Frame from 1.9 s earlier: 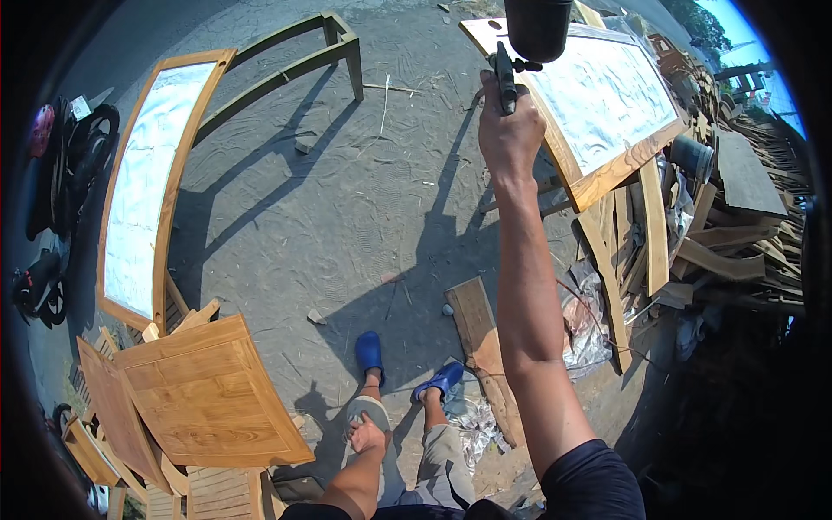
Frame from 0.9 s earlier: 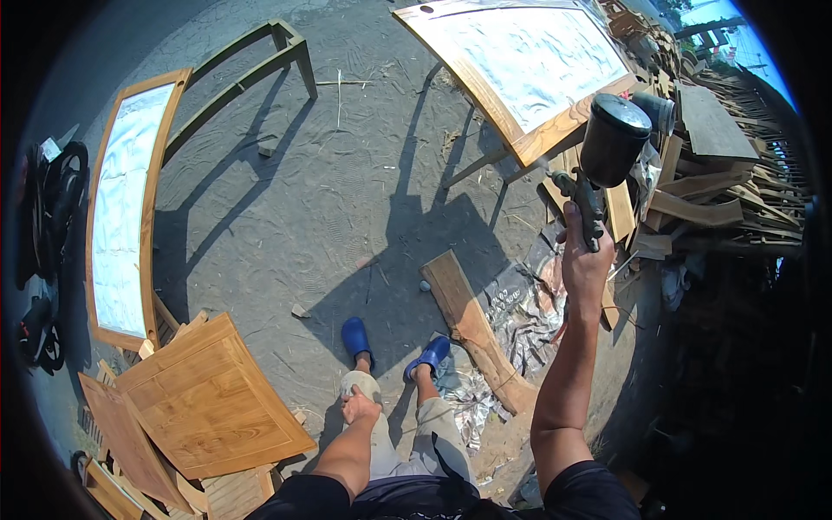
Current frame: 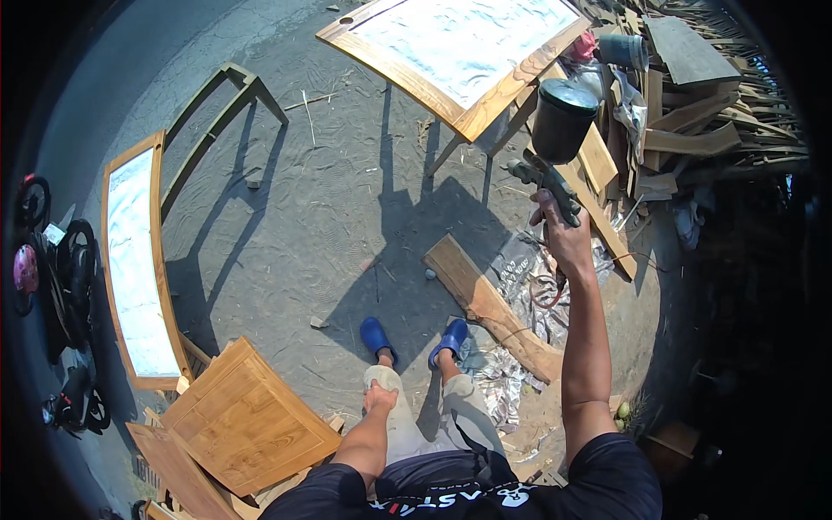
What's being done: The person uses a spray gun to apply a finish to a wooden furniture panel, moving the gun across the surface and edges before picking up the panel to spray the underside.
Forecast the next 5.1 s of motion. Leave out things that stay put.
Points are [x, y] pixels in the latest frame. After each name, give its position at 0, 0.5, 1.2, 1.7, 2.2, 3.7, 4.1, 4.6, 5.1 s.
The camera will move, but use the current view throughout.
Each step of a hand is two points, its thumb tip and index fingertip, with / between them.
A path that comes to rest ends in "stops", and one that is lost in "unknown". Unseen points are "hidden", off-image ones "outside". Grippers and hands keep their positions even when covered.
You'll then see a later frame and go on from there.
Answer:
spray gun with black cup: [554, 156] [638, 133] [621, 95] [639, 56] [636, 42] [624, 39] [640, 31] [632, 19] outside
red air hose: [556, 294] [618, 254] [707, 260] [719, 203] [664, 145] [685, 136] [685, 126] [685, 117] [664, 81]
left hand: [398, 391]/[374, 383] [371, 421]/[364, 419] [462, 425]/[450, 423] [488, 347]/[477, 348] [541, 317]/[531, 323] [565, 242]/[554, 248] [593, 240]/[589, 247] [613, 191]/[607, 201] [607, 190]/[601, 195]
right hand: [541, 190]/[536, 200] [621, 149]/[612, 165] [622, 124]/[613, 129] [638, 70]/[636, 82] [635, 55]/[632, 63] [635, 58]/[629, 62] [644, 43]/[640, 47] [638, 31]/[634, 34] [616, 3]/[613, 7]

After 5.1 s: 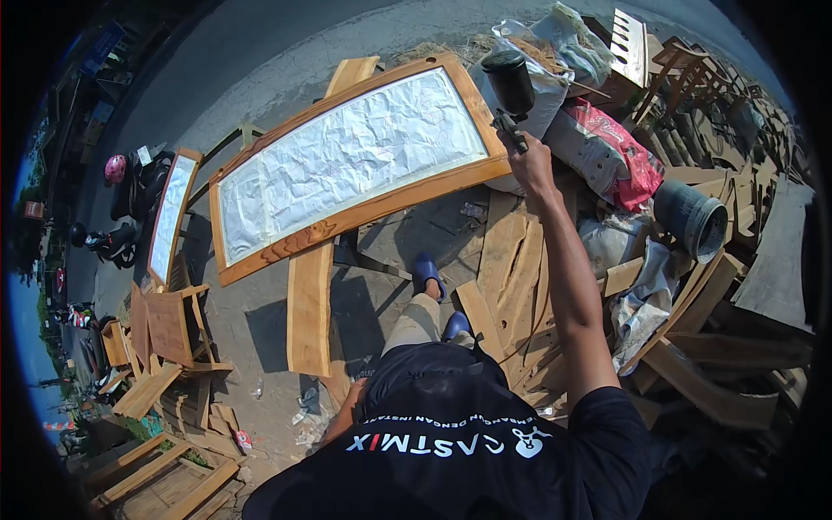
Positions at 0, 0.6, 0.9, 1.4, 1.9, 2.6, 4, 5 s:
spray gun with black cup: [510, 108] [537, 84] [553, 95] [552, 95] [533, 34] [551, 64] [552, 107] [449, 48]
red air hose: [534, 318] hidden hidden hidden hidden hidden [637, 149] [557, 144]
left hand: [371, 376]/[375, 375] [383, 319]/[385, 321] [400, 292]/[400, 298] [467, 300]/[467, 302] [490, 301]/[484, 306] [506, 308]/[502, 313] [550, 311]/[539, 315] [519, 318]/[516, 321]
right hand: [502, 134]/[512, 142] [536, 105]/[538, 118] [555, 114]/[554, 125] [575, 112]/[576, 121] [539, 47]/[539, 63] [568, 80]/[574, 93] [579, 124]/[577, 131] [461, 65]/[472, 71]

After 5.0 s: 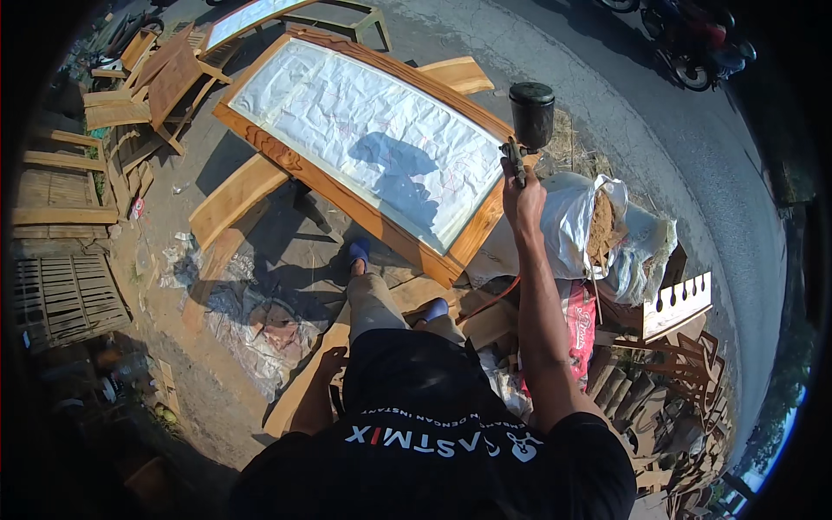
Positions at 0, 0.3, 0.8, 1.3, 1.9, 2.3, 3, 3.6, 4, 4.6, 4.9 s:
spray gun with black cup: [524, 140] [481, 108] [332, 43] [373, 123] [518, 388] [475, 383] [359, 400] [377, 392] [380, 390] [346, 412] [289, 458]
red air hose: [491, 300] hidden hidden hidden hidden [409, 347] [380, 341] [386, 333] [388, 328] [377, 357] [336, 414]
left hand: [348, 351]/[347, 350] [311, 313]/[311, 309] [268, 286]/[271, 283] [274, 256]/[278, 258] [326, 295]/[325, 289] [322, 289]/[321, 282] [267, 301]/[283, 282] [261, 312]/[276, 298] [264, 317]/[279, 305] [256, 316]/[274, 303] [256, 368]/[271, 375]
right hand: [510, 163]/[518, 176] [477, 147]/[487, 158] [358, 81]/[373, 94] [406, 172]/[402, 191] [482, 355]/[478, 353] [441, 376]/[436, 377] [349, 383]/[348, 382] [367, 373]/[366, 373] [369, 373]/[368, 374] [336, 390]/[338, 388] [280, 424]/[286, 423]

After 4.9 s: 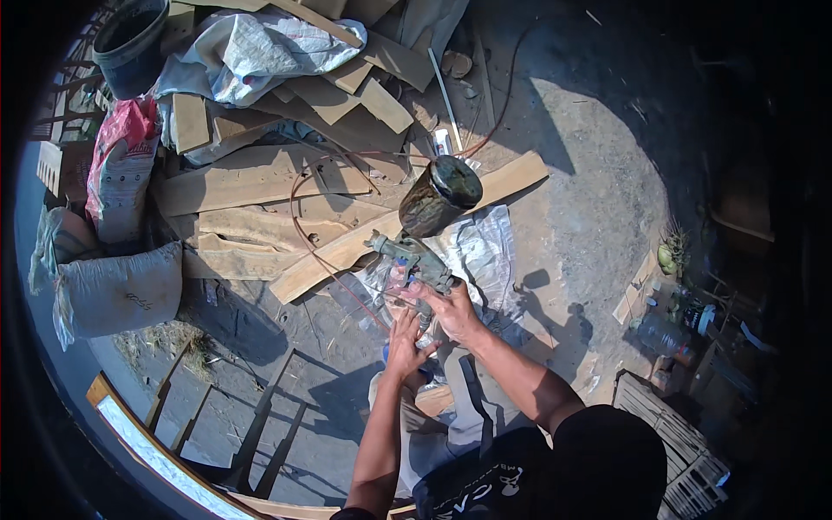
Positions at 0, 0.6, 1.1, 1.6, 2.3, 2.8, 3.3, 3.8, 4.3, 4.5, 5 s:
spray gun with black cup: [422, 231] [697, 427] [683, 366] [658, 327] [652, 320] [649, 331] hidden hidden hidden hidden hidden
red air hose: [302, 231] [502, 407] [618, 343] [618, 314] [617, 313] [605, 322] hidden hidden hidden hidden hidden
left hand: [430, 347]/[415, 320] [424, 344]/[421, 329] [657, 328]/[666, 318] [590, 342]/[588, 328] [588, 358]/[581, 352] [592, 393]/[588, 386] [524, 461]/[515, 453] [442, 493]/[445, 485] outside outside outside
right hand: [418, 286]/[414, 269] [667, 419]/[669, 411] [657, 360]/[657, 358] [636, 320]/[635, 321] [635, 313]/[633, 315] [623, 349]/[618, 354] [617, 358]/[615, 358] [505, 385]/[505, 377] [245, 466]/[246, 446] [185, 482]/[184, 463] [94, 412]/[92, 387]

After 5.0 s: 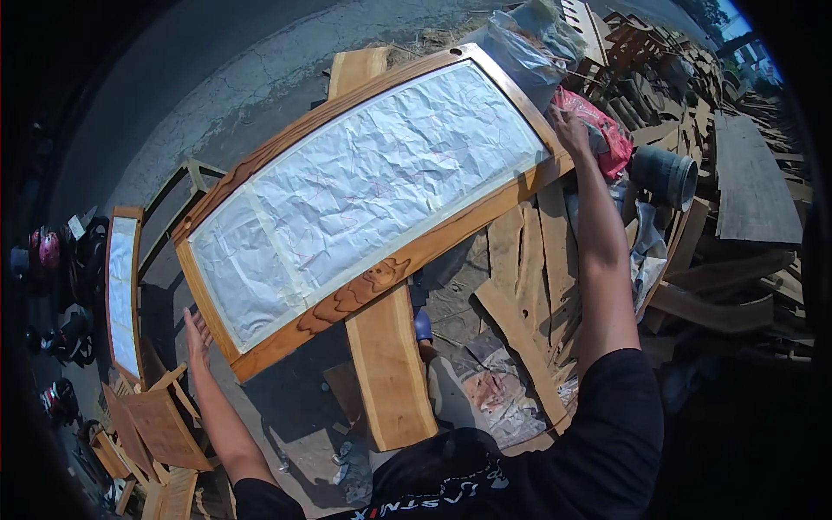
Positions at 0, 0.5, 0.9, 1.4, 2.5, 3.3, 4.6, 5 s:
wooden door panel masked with crumpled paper: [364, 195] [325, 232] [324, 230] [326, 237] [333, 216] [341, 213] [348, 206] [354, 208]
left hand: [176, 321]/[192, 324] [179, 328]/[198, 333] [182, 320]/[204, 323] [184, 315]/[204, 313] [177, 314]/[195, 322] [173, 312]/[193, 326] [174, 310]/[197, 322] [178, 310]/[200, 322]
right hand: [528, 108]/[536, 120] [507, 95]/[517, 114] [536, 114]/[536, 132] [535, 116]/[534, 134] [508, 84]/[513, 105] [504, 83]/[512, 109] [512, 84]/[520, 108] [517, 85]/[524, 108]

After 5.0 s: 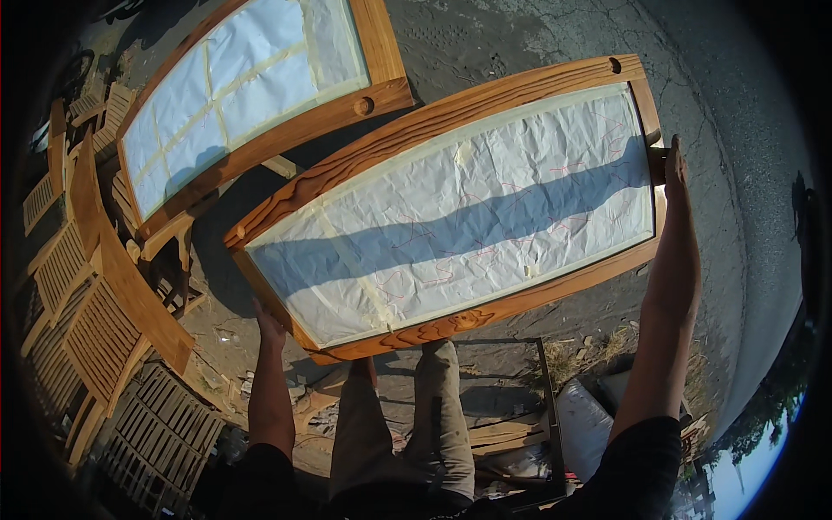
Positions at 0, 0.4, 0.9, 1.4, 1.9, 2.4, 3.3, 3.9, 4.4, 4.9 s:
wooden door panel masked with crumpled paper: [458, 214] [454, 215] [441, 223] [412, 228] [403, 250] stops
wooden door panel masked with grid-taped paper: [241, 94] [241, 94] [241, 94] [241, 94] [241, 94] [241, 94] [241, 94] [241, 94] [233, 120] [236, 128]
left hand: [251, 299]/[272, 295] [249, 301]/[271, 299] [248, 297]/[263, 296] [251, 295]/[271, 289] [248, 295]/[270, 288] [248, 298]/[266, 291] [144, 369]/[150, 360] [105, 205]/[113, 201] [124, 179]/[131, 178] [120, 181]/[128, 180]
right hand: [675, 135]/[665, 150] [665, 128]/[648, 146] [649, 155]/[664, 161] [414, 355]/[431, 350] [390, 362]/[384, 350] [389, 357]/[376, 343] [291, 372]/[310, 373] [253, 42]/[279, 40] outside/[386, 6] outside/[421, 6]

